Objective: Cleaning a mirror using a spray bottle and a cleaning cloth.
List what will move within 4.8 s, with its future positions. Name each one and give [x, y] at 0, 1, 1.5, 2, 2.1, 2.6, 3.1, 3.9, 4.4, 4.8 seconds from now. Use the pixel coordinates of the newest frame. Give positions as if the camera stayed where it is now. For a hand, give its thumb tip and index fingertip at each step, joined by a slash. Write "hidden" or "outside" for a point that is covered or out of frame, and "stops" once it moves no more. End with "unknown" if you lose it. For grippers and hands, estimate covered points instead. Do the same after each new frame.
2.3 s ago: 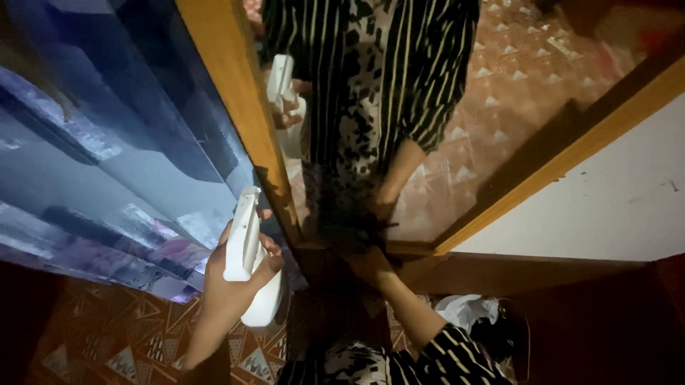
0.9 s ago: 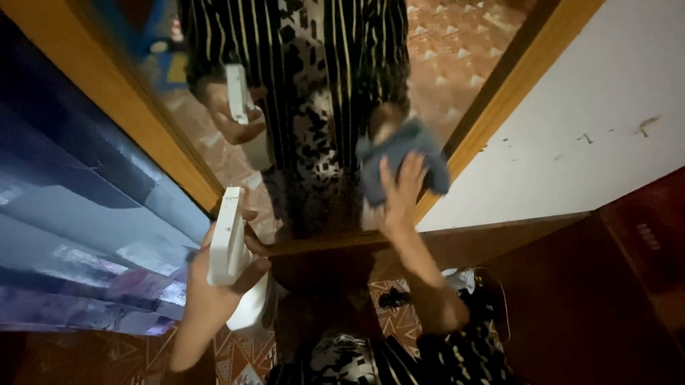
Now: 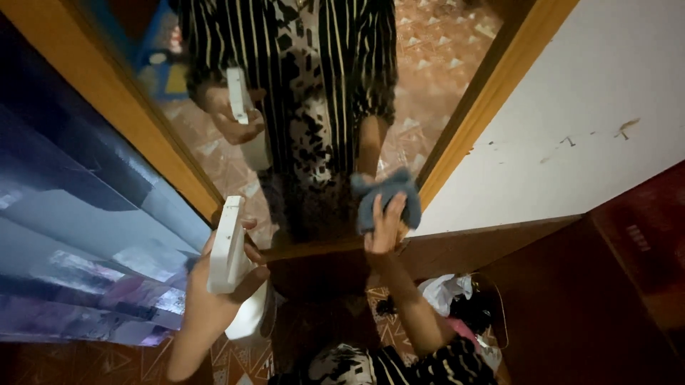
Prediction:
white spray bottle: [236, 271] [234, 269] [233, 269] [224, 266] [221, 268] [221, 267] [222, 267] [222, 265] [222, 269] [219, 272]
blue-grey cleaning cloth: [389, 205] [399, 170] [368, 171] [386, 143] [413, 86] [355, 171] [490, 13] [403, 82] [340, 46] [332, 98]
left hand: [269, 269]/[252, 224] [266, 268]/[250, 226] [264, 268]/[248, 222] [258, 267]/[239, 220] [256, 267]/[236, 220] [255, 264]/[236, 221] [253, 269]/[237, 222] [253, 264]/[235, 219] [255, 268]/[234, 221] [249, 269]/[230, 226]
right hand: [371, 220]/[380, 193] [375, 195]/[382, 161] [345, 206]/[345, 172] [360, 168]/[376, 131] [371, 119]/[411, 72] [345, 201]/[316, 185] [427, 46]/outside [383, 124]/[380, 69] [303, 88]/[276, 65] [347, 140]/[317, 124]

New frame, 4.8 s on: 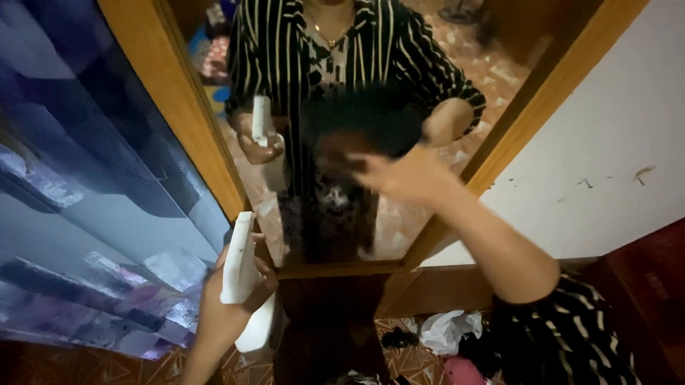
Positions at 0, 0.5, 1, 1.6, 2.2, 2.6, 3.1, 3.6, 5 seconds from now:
blue-grey cleaning cloth: [364, 128] [541, 48] [468, 118] [364, 164] [417, 20] [367, 135] [407, 51] [432, 67] [356, 196]
left hand: [275, 283]/[261, 240] [279, 281]/[255, 228] [279, 278]/[267, 236] [276, 277]/[264, 244] [273, 279]/[249, 234] [276, 277]/[258, 232] [267, 278]/[248, 235] [271, 279]/[253, 232] [272, 277]/[252, 226]
right hand: [375, 167]/[348, 151] [479, 83]/[516, 12] [427, 151]/[433, 109] [372, 193]/[341, 177] [420, 60]/[394, 2] [387, 179]/[350, 169] [364, 105]/[341, 74] [422, 143]/[423, 118] [363, 236]/[337, 214]

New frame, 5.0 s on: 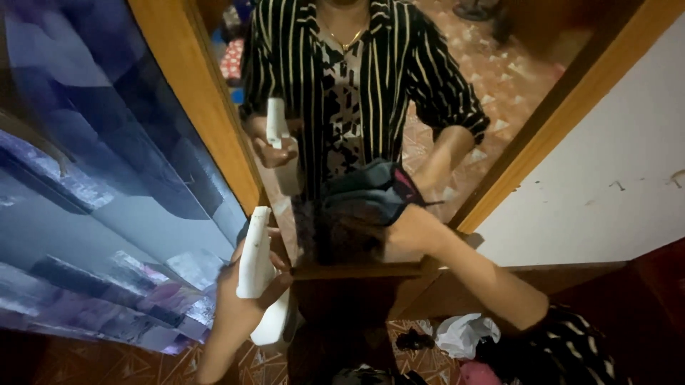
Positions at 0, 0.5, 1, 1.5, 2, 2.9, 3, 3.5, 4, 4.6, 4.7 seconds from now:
white spray bottle: [261, 278] [261, 279] [264, 281] [274, 280] [277, 283] [281, 279] [282, 280] [272, 284] [273, 286] stops
blue-grey cleaning cloth: [372, 196] [472, 114] [411, 203] [399, 201] [426, 191] [448, 174] [460, 154] [389, 232] [414, 176] [441, 155] [438, 145]
left hand: [292, 276]/[272, 227] [292, 275]/[274, 231] [294, 280]/[282, 241] [303, 281]/[295, 251] [305, 283]/[289, 234] [311, 281]/[298, 236] [310, 282]/[299, 237] [303, 281]/[288, 236] [303, 287]/[291, 248] [299, 289]/[291, 257] [297, 289]/[290, 255]
right hand: [379, 235]/[354, 214] [424, 152]/[426, 115] [393, 243]/[383, 216] [388, 237]/[378, 210] [412, 222]/[397, 196] [414, 206]/[421, 170] [426, 187]/[430, 149] [385, 255]/[372, 234] [396, 203]/[388, 178] [415, 196]/[397, 163] [411, 185]/[400, 146]

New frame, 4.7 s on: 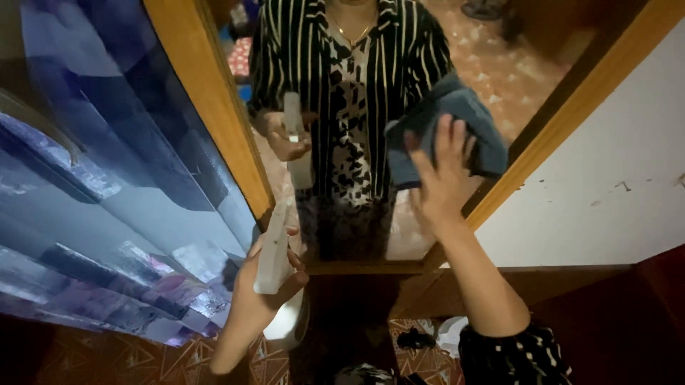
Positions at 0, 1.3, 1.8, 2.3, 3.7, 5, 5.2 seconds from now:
blue-grey cleaning cloth: [447, 137] [394, 222] [393, 184] [463, 152] [394, 228] [428, 169] [393, 204]
left hand: [305, 276]/[299, 242] [300, 268]/[276, 215] [308, 272]/[288, 220] [301, 274]/[287, 228] [309, 276]/[286, 223] [313, 284]/[296, 238] [314, 284]/[295, 242]
right hand: [419, 177]/[410, 137] [398, 220]/[385, 200] [370, 213]/[358, 189] [435, 175]/[445, 140] [382, 249]/[363, 244] [404, 204]/[392, 172] [381, 232]/[361, 213]

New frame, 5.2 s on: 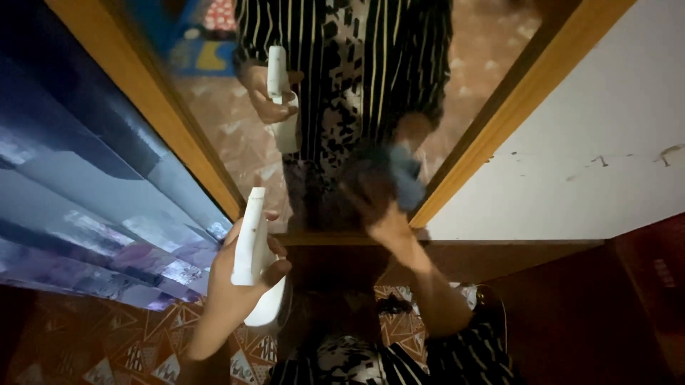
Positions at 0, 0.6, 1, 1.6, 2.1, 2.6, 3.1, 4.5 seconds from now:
white spray bottle: [257, 262] [258, 268] [253, 274] [264, 266] [258, 254] [240, 257] [234, 259] [216, 270]
blue-grey cleaning cloth: [385, 180] [412, 124] [388, 205] [420, 151] [374, 219] [373, 165] [360, 214] [316, 146]
left hand: [293, 265]/[274, 219] [294, 270]/[275, 221] [283, 273]/[265, 229] [300, 267]/[281, 221] [294, 254]/[276, 212] [273, 252]/[253, 216] [267, 256]/[250, 221] [245, 267]/[227, 229]
right hand: [371, 209]/[350, 188] [386, 163]/[372, 127] [370, 219]/[373, 196] [384, 182]/[390, 136] [358, 247]/[341, 227] [345, 201]/[339, 164] [347, 243]/[332, 225] [303, 185]/[271, 154]

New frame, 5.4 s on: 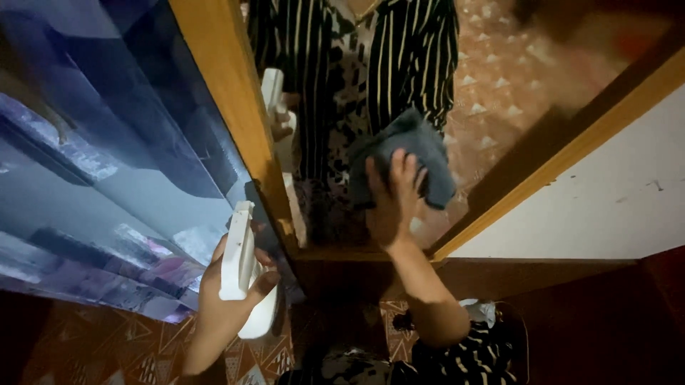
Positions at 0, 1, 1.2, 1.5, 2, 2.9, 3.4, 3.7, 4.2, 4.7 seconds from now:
white spray bottle: [246, 275] [269, 269] [270, 267] [271, 268] [272, 270] [273, 270] [279, 269] [275, 269] [270, 268] [258, 272]
blue-grey cleaning cloth: [402, 166] [435, 159] [390, 202] [426, 203] [383, 200] [473, 186] [499, 173] [454, 155] [404, 204] [367, 185]
left hand: [280, 272]/[253, 227] [304, 273]/[281, 219] [303, 272]/[284, 219] [305, 274]/[287, 223] [306, 273]/[291, 224] [304, 275]/[293, 233] [310, 277]/[298, 228] [305, 274]/[291, 228] [304, 273]/[288, 224] [293, 275]/[276, 230]
right hand: [380, 195]/[371, 162] [402, 179]/[411, 152] [373, 228]/[355, 208] [403, 225]/[398, 201] [365, 224]/[347, 207] [441, 203]/[467, 168] [460, 181]/[502, 150] [426, 165]/[458, 138] [387, 234]/[377, 217] [351, 211]/[331, 194]

